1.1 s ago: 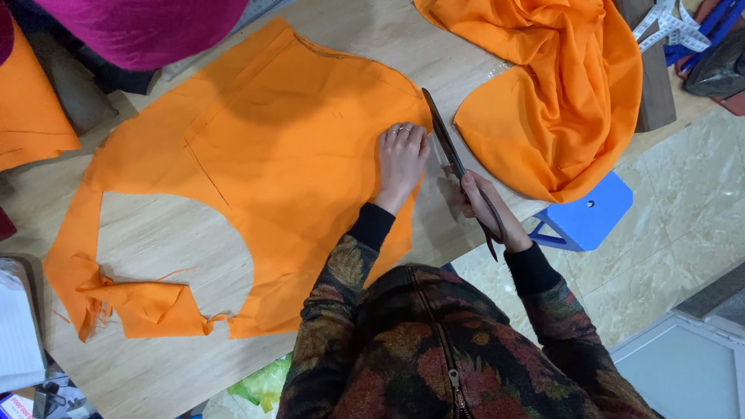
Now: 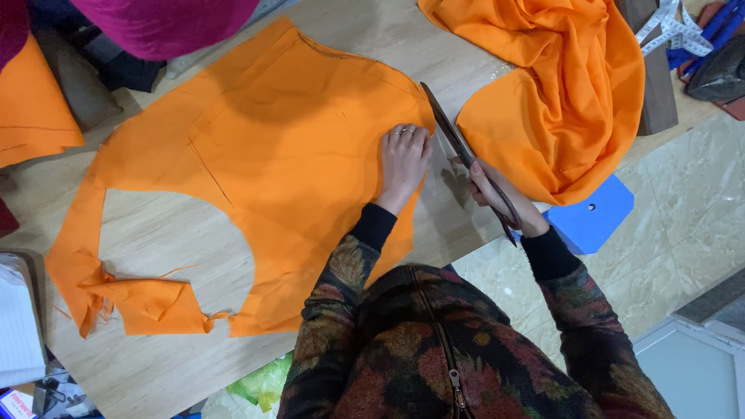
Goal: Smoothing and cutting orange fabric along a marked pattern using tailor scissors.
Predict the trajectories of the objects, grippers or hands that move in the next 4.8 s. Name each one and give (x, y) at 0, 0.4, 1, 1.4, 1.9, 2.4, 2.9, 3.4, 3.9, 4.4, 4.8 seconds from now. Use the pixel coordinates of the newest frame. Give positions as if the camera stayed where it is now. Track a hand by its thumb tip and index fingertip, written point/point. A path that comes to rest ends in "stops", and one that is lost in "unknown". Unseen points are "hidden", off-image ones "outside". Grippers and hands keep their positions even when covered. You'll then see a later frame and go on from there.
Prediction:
large tailor scissors: (466, 156) (464, 155) (488, 157) (439, 205) (436, 263) (509, 265) (508, 222) (527, 225) (518, 236) (494, 234) (486, 235)
flat orange fabric with marked pattern: (287, 166) (287, 166) (287, 166) (287, 166) (287, 166) (287, 166) (335, 187) (339, 193) stops
left hand: (427, 138)/(424, 141) (426, 139)/(423, 141) (435, 185)/(432, 162) (390, 257)/(372, 236) (380, 290)/(356, 280) (407, 279)/(396, 272) (432, 248)/(420, 252) (427, 248)/(425, 253) (429, 248)/(428, 251) stops
right hand: (473, 157)/(461, 178) (468, 153)/(457, 175) (499, 164)/(476, 171) (458, 215)/(426, 204) (457, 274)/(431, 263) (531, 272)/(507, 269) (531, 219)/(501, 225) (552, 215)/(515, 220) (535, 227)/(500, 233) (514, 236)/(475, 232) (509, 237)/(470, 234)

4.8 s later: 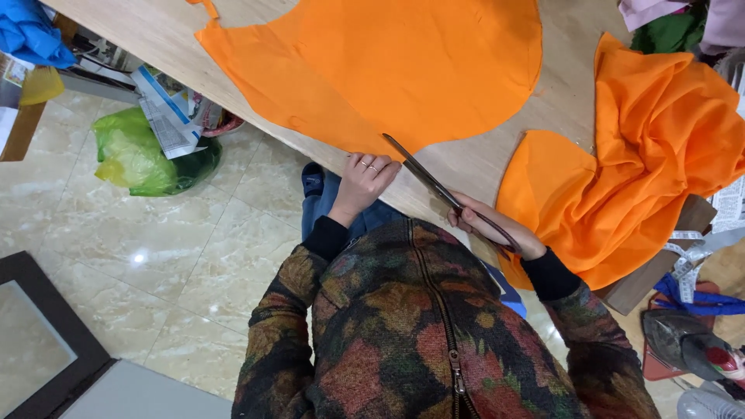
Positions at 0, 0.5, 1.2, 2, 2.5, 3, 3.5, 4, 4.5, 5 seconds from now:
large tailor scissors: (446, 194) (442, 191) (425, 173) (413, 156) (410, 152) (405, 144) (389, 130) (377, 122) (369, 114) (361, 108)
flat orange fabric with marked pattern: (388, 65) (388, 64) (389, 62) (391, 58) (391, 57) (391, 53) stops
right hand: (463, 205)/(432, 189) (459, 200)/(432, 189) (436, 180)/(416, 179) (418, 163)/(408, 159) (414, 157)/(408, 151) (410, 147)/(404, 151) (391, 135)/(391, 143) (379, 126)/(382, 143) (368, 116)/(377, 136) (357, 110)/(371, 131)

